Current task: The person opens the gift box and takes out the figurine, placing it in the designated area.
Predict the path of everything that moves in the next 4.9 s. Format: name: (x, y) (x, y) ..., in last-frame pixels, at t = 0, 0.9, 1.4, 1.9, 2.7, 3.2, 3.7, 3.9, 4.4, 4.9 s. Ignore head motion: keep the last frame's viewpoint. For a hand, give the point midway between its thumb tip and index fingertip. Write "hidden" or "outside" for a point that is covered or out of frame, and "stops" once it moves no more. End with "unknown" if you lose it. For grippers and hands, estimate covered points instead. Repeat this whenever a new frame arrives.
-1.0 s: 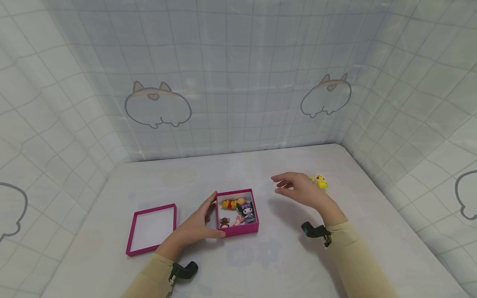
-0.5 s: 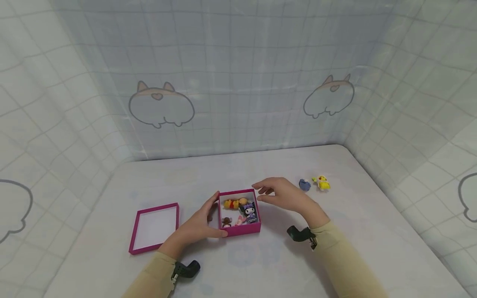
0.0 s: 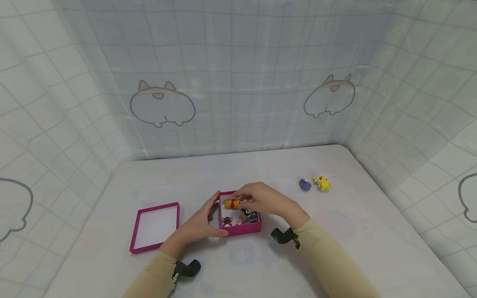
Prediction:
brown monkey figurine: (227, 221) (227, 221) (228, 219) (228, 218) (229, 217) (230, 211) (233, 203) (236, 201) (243, 196) (258, 182)
right hand: (229, 204) (218, 224) (219, 227) (219, 227) (219, 224) (220, 218) (222, 208) (224, 204) (229, 199) (245, 186)

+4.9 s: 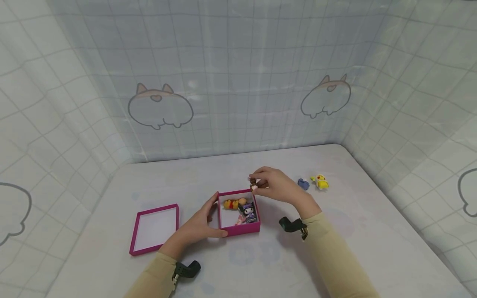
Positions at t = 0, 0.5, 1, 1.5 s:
brown monkey figurine: (257, 183) (273, 182) (284, 181) (288, 183)
right hand: (244, 187) (262, 184) (275, 184) (278, 185)

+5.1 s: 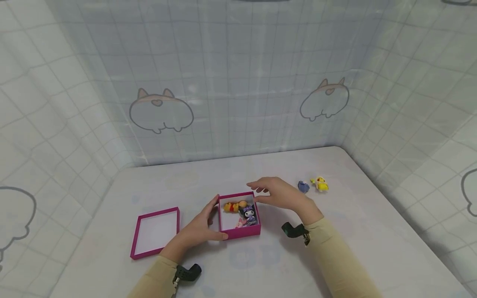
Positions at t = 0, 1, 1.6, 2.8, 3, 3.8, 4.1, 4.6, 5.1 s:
right hand: (244, 195) (222, 206) (221, 211) (223, 216) (224, 217) (221, 218) (220, 218) (221, 219) (221, 208)

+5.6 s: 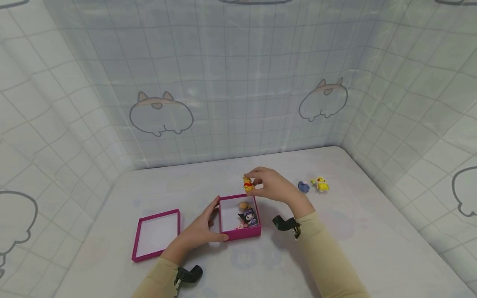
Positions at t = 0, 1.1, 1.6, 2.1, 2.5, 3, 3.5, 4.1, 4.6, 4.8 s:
Winnie the Pooh figurine: (247, 185) (264, 189) (263, 193) stops
right hand: (239, 187) (255, 191) (254, 195) (253, 196) (254, 197) (256, 191) (252, 187) (242, 196) (237, 206) (236, 210)

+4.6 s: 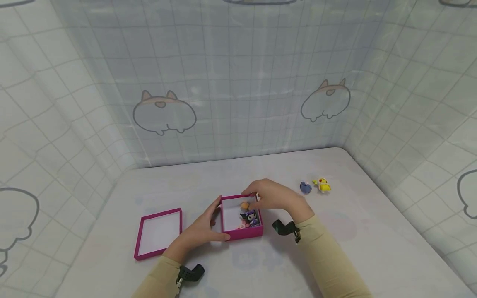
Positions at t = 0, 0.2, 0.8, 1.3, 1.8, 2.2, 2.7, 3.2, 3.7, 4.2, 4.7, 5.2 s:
black and purple Kuromi figurine: (251, 218) (251, 218) (251, 218) (249, 216) (247, 216) (247, 217) (246, 217) (243, 212) (241, 206) (243, 204) (248, 203) (266, 199)
right hand: (239, 205) (238, 209) (239, 217) (243, 222) (241, 221) (238, 222) (239, 222) (233, 216) (231, 209) (233, 206) (237, 205) (256, 202)

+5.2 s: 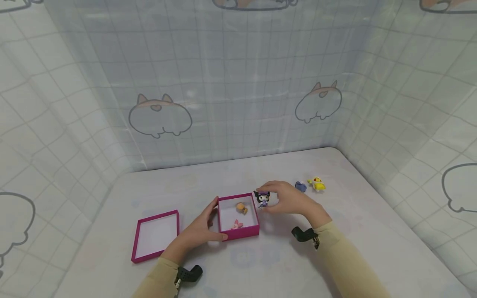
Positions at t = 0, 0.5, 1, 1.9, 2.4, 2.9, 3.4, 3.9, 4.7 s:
black and purple Kuromi figurine: (262, 199) (287, 199) (308, 200) (327, 204) stops
right hand: (253, 202) (277, 202) (299, 202) (319, 207) (323, 207) (324, 207) (322, 205) (319, 195) (271, 196)

